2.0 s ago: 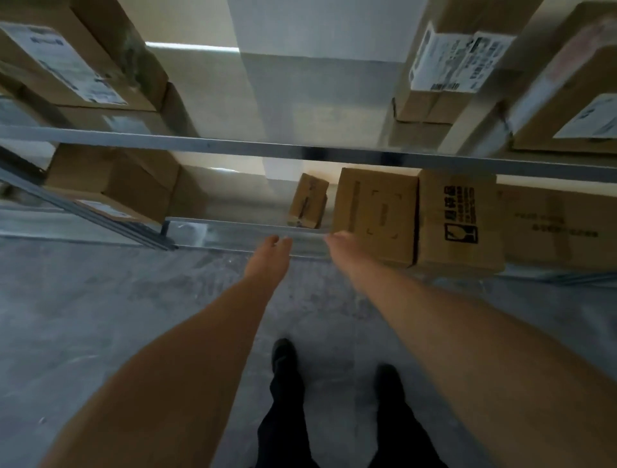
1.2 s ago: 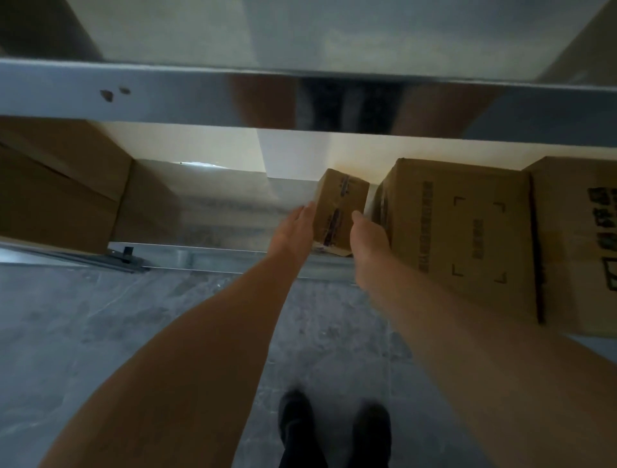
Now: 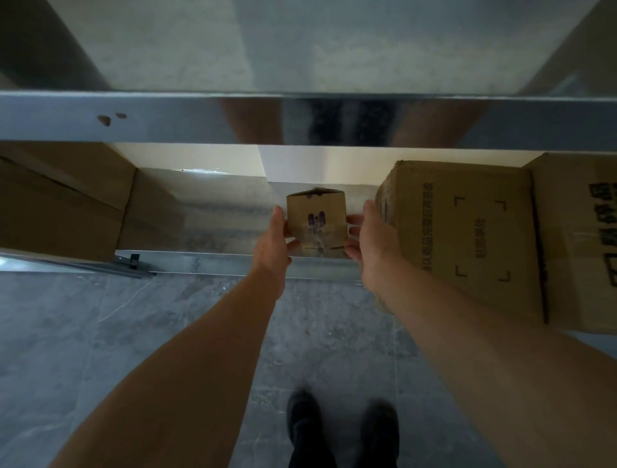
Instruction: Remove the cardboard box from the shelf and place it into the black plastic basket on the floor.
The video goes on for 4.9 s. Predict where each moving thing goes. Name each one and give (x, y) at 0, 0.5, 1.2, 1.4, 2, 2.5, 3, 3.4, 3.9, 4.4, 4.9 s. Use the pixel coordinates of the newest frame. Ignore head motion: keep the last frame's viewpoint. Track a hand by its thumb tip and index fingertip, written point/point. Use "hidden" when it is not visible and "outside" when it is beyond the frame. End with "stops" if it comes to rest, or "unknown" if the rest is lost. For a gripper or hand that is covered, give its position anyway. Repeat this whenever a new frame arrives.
small taped cardboard box: (317, 222) (316, 226) (319, 221) (319, 222) (319, 245) (309, 251) (266, 277) (191, 381) outside outside outside
left hand: (278, 210)/(301, 222) (279, 209)/(302, 221) (278, 210)/(305, 219) (274, 212)/(303, 222) (281, 201)/(308, 225) (263, 210)/(293, 234) (209, 275)/(242, 282) (105, 445)/(160, 410) outside outside outside
right hand: (367, 206)/(342, 222) (364, 208)/(341, 227) (363, 210)/(339, 229) (360, 211)/(335, 235) (361, 238)/(327, 256) (352, 242)/(317, 264) (301, 248)/(276, 275) (187, 346)/(169, 402) outside outside outside

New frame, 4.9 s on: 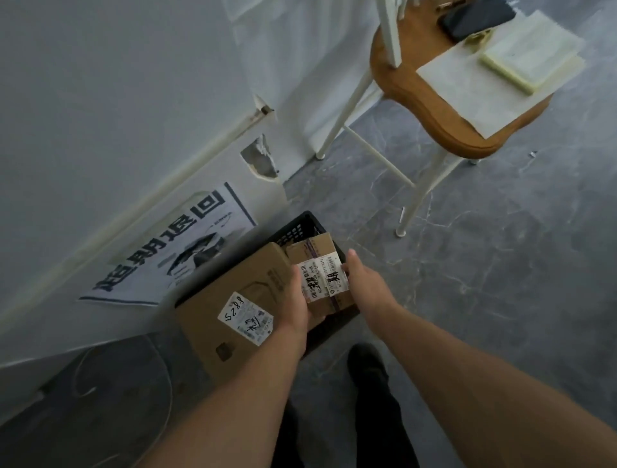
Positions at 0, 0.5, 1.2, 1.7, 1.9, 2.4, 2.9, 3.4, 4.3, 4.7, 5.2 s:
small taped cardboard box: (321, 275) (310, 254) (307, 252) (306, 250) (309, 250) (310, 251) (310, 251) (310, 251) hidden hidden hidden
left hand: (300, 268)/(327, 273) (296, 240)/(316, 245) (290, 235)/(312, 241) (293, 234)/(316, 239) (296, 235)/(316, 243) (322, 254)/(318, 251) (422, 359)/(405, 326) outside outside outside outside
right hand: (350, 246)/(334, 266) (324, 228)/(318, 249) (317, 231)/(309, 249) (314, 229)/(306, 246) (321, 228)/(314, 244) (344, 253)/(341, 262) (447, 382)/(443, 382) outside outside outside outside

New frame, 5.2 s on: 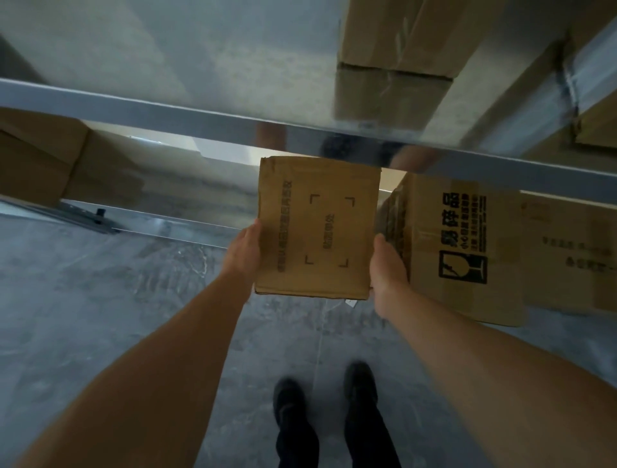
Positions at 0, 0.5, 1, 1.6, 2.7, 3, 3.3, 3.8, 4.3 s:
flat cardboard box labelled 7786: (317, 227) (305, 245) (298, 243) (287, 272) (282, 291) (283, 295) (282, 299) (248, 302) (148, 369)
left hand: (257, 215)/(267, 228) (226, 226)/(251, 237) (207, 234)/(232, 248) (208, 257)/(227, 270) (201, 271)/(232, 288) (200, 274)/(230, 288) (199, 279)/(227, 288) (162, 301)/(201, 307) (61, 416)/(112, 394)
right hand: (380, 233)/(363, 240) (378, 239)/(354, 252) (350, 258)/(341, 264) (344, 253)/(326, 263) (359, 260)/(338, 286) (351, 266)/(338, 288) (354, 269)/(346, 299) (314, 263)/(297, 287) (194, 294)/(184, 326)

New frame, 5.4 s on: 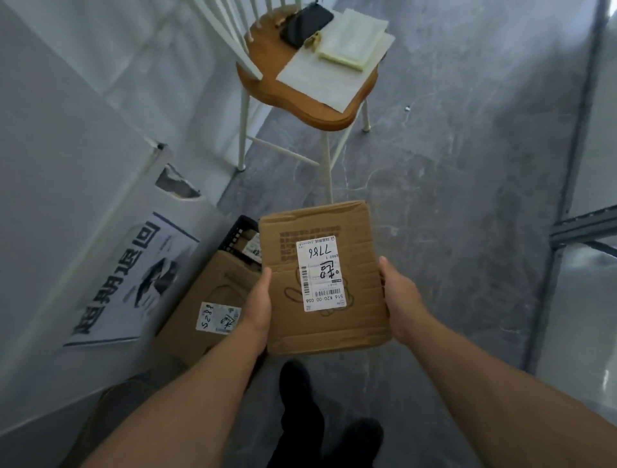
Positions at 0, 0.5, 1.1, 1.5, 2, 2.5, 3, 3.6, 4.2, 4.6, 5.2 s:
flat cardboard box labelled 7786: (323, 277) (231, 307) (217, 314) (218, 313) (213, 314) (207, 304) (207, 304) hidden hidden hidden hidden
left hand: (268, 268)/(294, 276) (158, 299)/(190, 310) (155, 299)/(170, 304) (167, 289)/(175, 295) (166, 280)/(161, 279) (254, 257)/(254, 257) (375, 323)/(365, 302) outside outside outside outside
right hand: (376, 260)/(359, 275) (263, 277)/(257, 294) (246, 295)/(256, 294) (246, 303)/(256, 315) (259, 297)/(266, 307) (293, 284)/(302, 288) (385, 356)/(387, 352) outside outside outside outside

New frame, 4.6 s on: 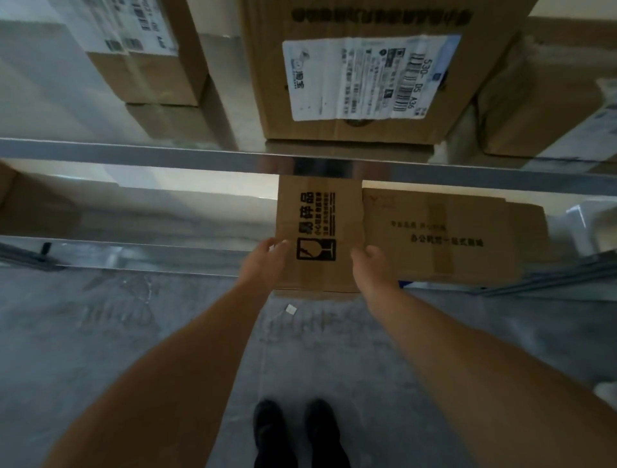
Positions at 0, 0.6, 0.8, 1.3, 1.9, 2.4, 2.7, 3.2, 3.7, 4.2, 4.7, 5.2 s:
cardboard box with fragile symbol: (319, 234) (307, 269) (301, 270) (293, 290) (297, 279) (293, 315) (290, 320) (288, 321) (287, 317) (289, 319) (260, 316) (194, 334)
left hand: (287, 238)/(284, 244) (260, 254)/(268, 270) (244, 262)/(259, 271) (226, 271)/(249, 281) (233, 284)/(242, 289) (228, 284)/(246, 298) (231, 293)/(246, 311) (220, 289)/(246, 306) (223, 295)/(250, 314) (225, 303)/(250, 315) (191, 321)/(216, 327) (132, 369)/(163, 363)
right hand: (357, 251)/(361, 251) (351, 265)/(342, 272) (348, 272)/(335, 281) (336, 274)/(325, 292) (334, 295)/(327, 304) (337, 297)/(318, 309) (333, 292)/(315, 305) (329, 301)/(312, 307) (333, 301)/(320, 311) (329, 308)/(319, 314) (289, 291)/(282, 304) (223, 290)/(220, 307)

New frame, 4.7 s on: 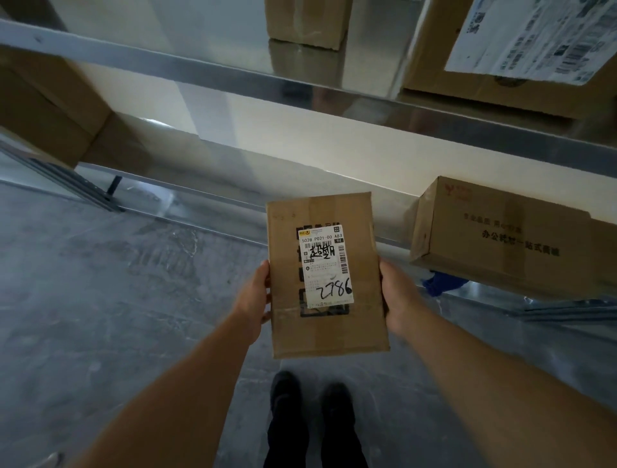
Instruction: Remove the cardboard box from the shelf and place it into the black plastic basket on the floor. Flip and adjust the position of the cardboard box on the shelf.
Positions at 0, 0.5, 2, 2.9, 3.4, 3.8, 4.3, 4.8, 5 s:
cardboard box with fragile symbol: (326, 275) (261, 278) outside outside outside outside outside stops
left hand: (268, 263)/(288, 275) (213, 293)/(240, 294) outside outside outside outside outside outside outside
right hand: (364, 254)/(350, 267) (306, 239)/(298, 256) outside outside outside outside outside outside outside

